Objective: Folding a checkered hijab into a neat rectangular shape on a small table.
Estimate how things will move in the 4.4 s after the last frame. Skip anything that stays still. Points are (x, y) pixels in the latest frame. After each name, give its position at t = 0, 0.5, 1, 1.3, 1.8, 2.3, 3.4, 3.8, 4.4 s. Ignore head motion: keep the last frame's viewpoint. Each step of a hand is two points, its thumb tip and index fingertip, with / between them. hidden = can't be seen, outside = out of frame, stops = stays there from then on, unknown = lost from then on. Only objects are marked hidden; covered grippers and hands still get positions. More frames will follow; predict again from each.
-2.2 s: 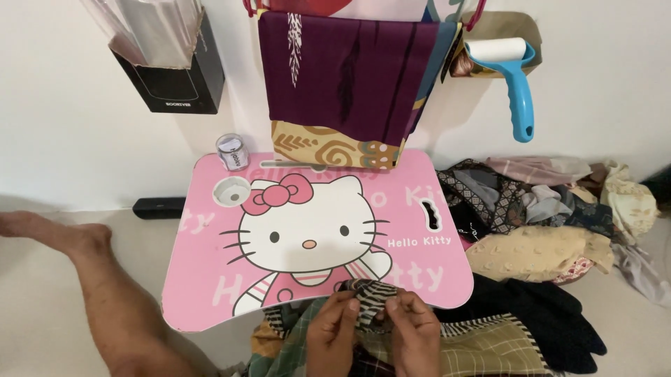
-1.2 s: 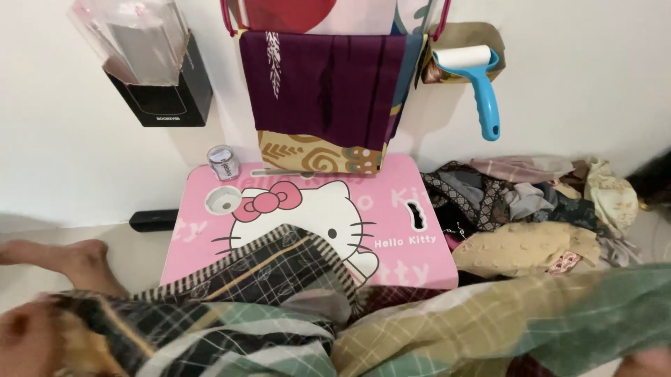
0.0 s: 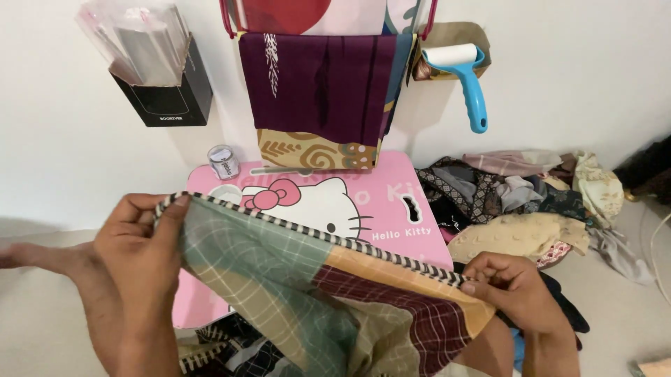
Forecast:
checkered patchwork hijab with striped border: (330, 298) (348, 303) (341, 304) (323, 339) (264, 347) (253, 354) (249, 358) (255, 352) (259, 348)
left hand: (182, 197)/(171, 206) (198, 294)/(181, 291) (152, 269)/(156, 257) (334, 284)/(329, 285) (339, 284)/(340, 281) (346, 322)/(362, 308) (353, 329)/(334, 287) (335, 296)/(348, 290) (311, 279)/(327, 286)
right hand: (462, 284)/(464, 285) (577, 226)/(590, 226) (615, 266)/(601, 243) (386, 281)/(379, 273) (356, 293)/(365, 281) (362, 316)/(345, 281) (385, 276)/(379, 276) (349, 304)/(348, 286) (326, 329)/(321, 327)

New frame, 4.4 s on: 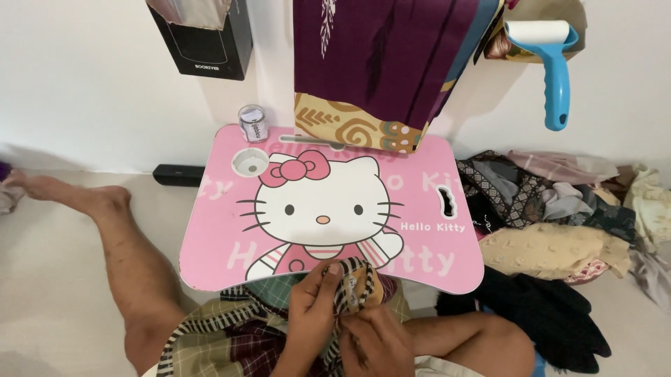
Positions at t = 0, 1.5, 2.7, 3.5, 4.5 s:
checkered patchwork hijab with striped border: (275, 330) (264, 330) (266, 338) (278, 340) (265, 346)
left hand: (336, 266)/(351, 276) (367, 297)/(374, 250) (355, 279)/(366, 274) (373, 293)/(367, 271) (358, 273)/(361, 259)
right hand: (347, 321)/(342, 319) (385, 283)/(386, 276) (380, 282)/(388, 283) (389, 261)/(395, 264) (368, 287)/(374, 288)

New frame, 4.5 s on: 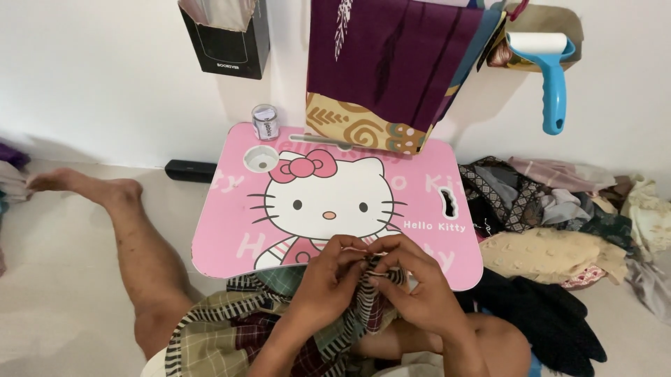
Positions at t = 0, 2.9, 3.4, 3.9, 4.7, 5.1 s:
checkered patchwork hijab with striped border: (275, 327) (397, 333) (396, 334) (373, 315) (370, 312) (385, 318)
left hand: (363, 263)/(367, 250) (392, 327)/(398, 318) (371, 329)/(366, 332) (329, 260)/(322, 278) (356, 315)/(337, 321) (297, 306)/(298, 296)

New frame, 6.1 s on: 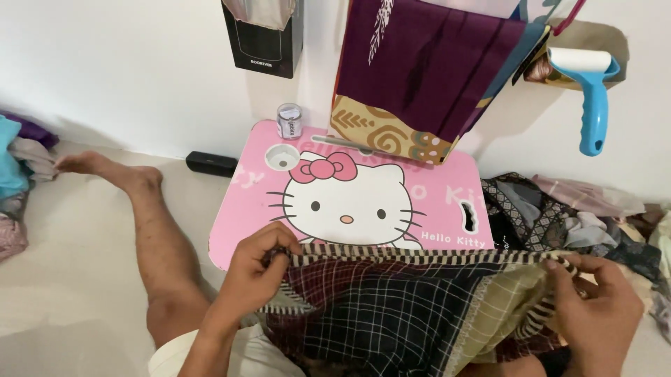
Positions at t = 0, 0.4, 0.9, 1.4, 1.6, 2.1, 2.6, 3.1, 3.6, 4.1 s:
checkered patchwork hijab with striped border: (398, 314) (371, 332) (367, 328) (366, 335) (367, 324) (370, 314) (368, 305) (369, 313) (357, 320) (361, 319)
left hand: (279, 257)/(299, 257) (352, 286)/(368, 283) (325, 300)/(344, 288) (364, 286)/(377, 281) (341, 269)/(346, 269) (316, 288)/(322, 282) (395, 321)/(363, 306) (328, 288)/(322, 277) (284, 279)/(265, 289) (274, 276)/(263, 274)
right hand: (552, 261)/(564, 263) (362, 296)/(362, 285) (396, 290)/(392, 282) (391, 298)/(384, 288) (405, 294)/(398, 284) (435, 256)/(431, 254) (408, 232)/(405, 227) (412, 243)/(408, 240) (415, 263)/(412, 255) (428, 263)/(424, 255)

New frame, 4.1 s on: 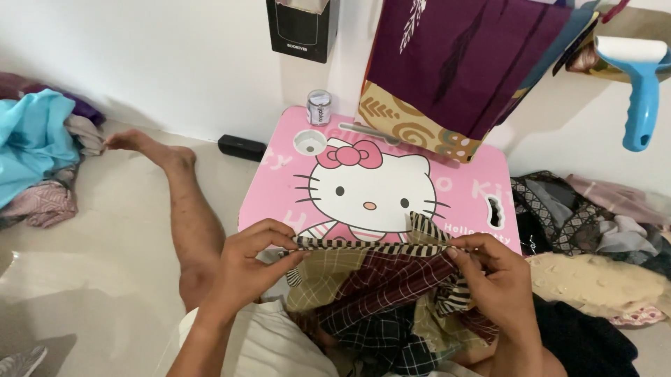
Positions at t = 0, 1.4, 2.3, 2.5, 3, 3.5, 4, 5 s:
checkered patchwork hijab with striped border: (386, 302) (350, 309) (372, 316) (373, 316) (372, 315) (371, 316) (372, 319) (373, 322)
left hand: (305, 253)/(295, 251) (170, 209)/(177, 205) (382, 277)/(378, 269) (381, 278)/(381, 271) (380, 279)/(379, 268) (380, 277)/(379, 270) (384, 281)/(382, 274) (386, 283)/(385, 274)
right hand: (455, 253)/(452, 245) outside (398, 277)/(398, 269) (398, 273)/(400, 265) (397, 271)/(398, 271) (393, 272)/(391, 270) (400, 274)/(397, 273) (397, 276)/(397, 273)

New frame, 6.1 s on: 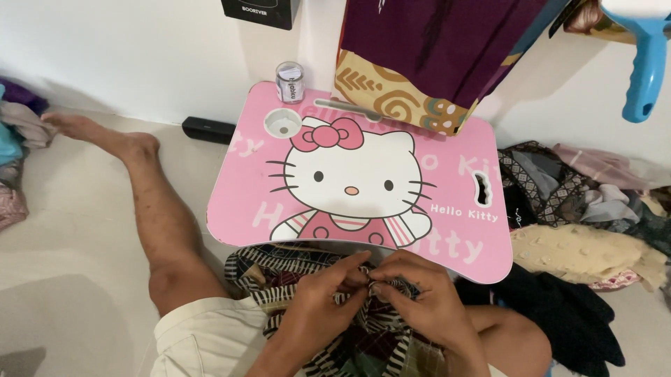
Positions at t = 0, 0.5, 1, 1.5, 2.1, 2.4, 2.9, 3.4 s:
checkered patchwork hijab with striped border: (356, 327) (357, 329) (358, 329) (357, 330) (358, 331) (356, 334) (359, 342) (372, 332)
left hand: (365, 293)/(368, 252) (371, 296)/(371, 255) (375, 288)/(380, 271) (368, 282)/(370, 274) (371, 285)/(375, 277) (373, 285)/(376, 277) (371, 292)/(374, 284) (356, 297)/(359, 285)
right hand: (373, 285)/(369, 278) (382, 285)/(381, 282) (386, 276)/(388, 276) (380, 278)/(381, 272) (383, 280)/(382, 274) (384, 278)/(386, 276) (386, 283)/(392, 283) (438, 284)/(447, 288)

